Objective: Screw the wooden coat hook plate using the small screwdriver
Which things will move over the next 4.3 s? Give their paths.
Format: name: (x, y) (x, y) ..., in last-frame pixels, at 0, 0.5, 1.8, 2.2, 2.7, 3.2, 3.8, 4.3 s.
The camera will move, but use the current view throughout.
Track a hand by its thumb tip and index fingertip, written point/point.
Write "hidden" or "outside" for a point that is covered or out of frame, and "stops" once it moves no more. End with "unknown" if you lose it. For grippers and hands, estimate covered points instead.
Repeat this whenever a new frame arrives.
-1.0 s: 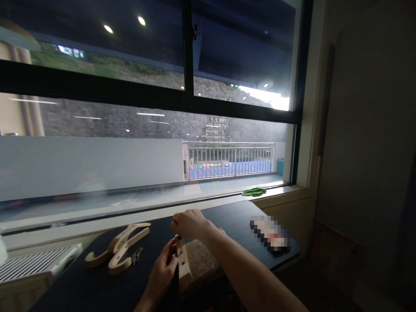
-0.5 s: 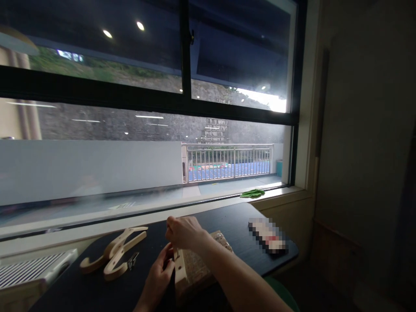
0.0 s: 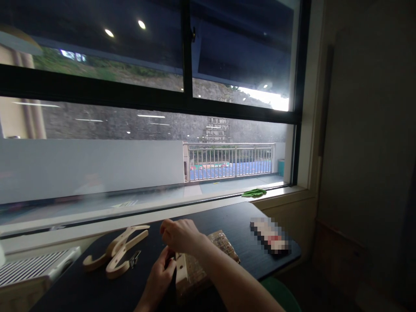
left hand: (177, 257)/(179, 244) (178, 256)/(179, 243) (178, 256)/(178, 240) (177, 256)/(178, 240) (178, 256)/(179, 241) (178, 255)/(178, 240) (171, 292)/(175, 253) unknown
right hand: (167, 232)/(164, 231) (172, 226)/(172, 224) (176, 228)/(176, 227) (173, 234)/(171, 229) (175, 230)/(178, 227) (179, 233)/(182, 229) (181, 242)/(180, 235) (182, 240)/(183, 234)

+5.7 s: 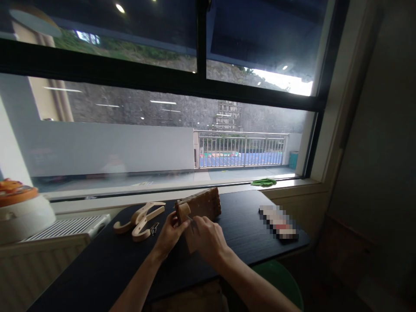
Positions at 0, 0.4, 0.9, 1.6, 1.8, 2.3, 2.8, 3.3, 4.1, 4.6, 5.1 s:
left hand: (187, 220)/(184, 210) (190, 227)/(188, 217) (193, 231)/(190, 218) (194, 233)/(189, 219) (194, 234)/(189, 217) (193, 231)/(188, 216) (193, 232)/(188, 217) (192, 230)/(188, 215) (193, 231)/(189, 217) stops
right hand: (194, 225)/(195, 227) (197, 227)/(198, 227) (199, 229)/(199, 228) (196, 231)/(195, 228) (194, 230)/(194, 229) (197, 229)/(199, 226) (194, 237)/(191, 228) (193, 230)/(193, 228) (197, 229)/(197, 226) (196, 232)/(195, 228) (199, 229)/(203, 225)

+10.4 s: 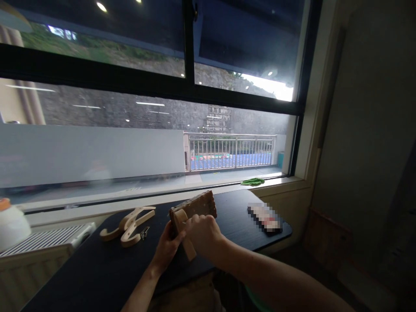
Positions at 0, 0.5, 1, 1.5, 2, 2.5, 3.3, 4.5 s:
right hand: (192, 229)/(192, 228) (191, 232)/(196, 235) (192, 235)/(192, 229) (193, 230)/(192, 229) (190, 229)/(191, 227) (188, 228)/(191, 225) (188, 229)/(190, 226) (183, 230)/(188, 223)

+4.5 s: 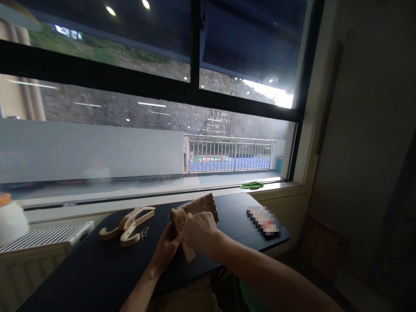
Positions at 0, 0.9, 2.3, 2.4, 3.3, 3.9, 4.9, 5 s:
wooden coat hook plate with hook: (193, 214) (194, 214) (195, 215) (194, 215) (195, 215) (194, 215) (201, 227) (201, 227)
small metal screwdriver: (183, 223) (184, 223) (185, 223) (185, 224) (185, 224) (184, 226) (163, 201) (157, 203)
right hand: (185, 231)/(190, 224) (188, 232)/(193, 226) (190, 233)/(191, 224) (189, 231)/(189, 226) (188, 234)/(190, 226) (189, 233)/(190, 228) (171, 201)/(167, 201) (167, 202)/(159, 203)

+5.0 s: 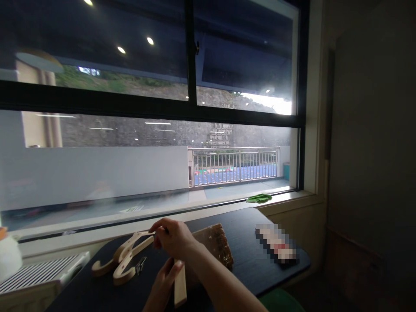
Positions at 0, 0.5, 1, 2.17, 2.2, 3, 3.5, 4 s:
right hand: (163, 230)/(154, 232) (166, 228)/(153, 229) (163, 223)/(154, 227) (182, 222)/(176, 229) (182, 222)/(176, 229) (180, 223)/(175, 230) (178, 223)/(173, 228) (169, 225)/(173, 226)

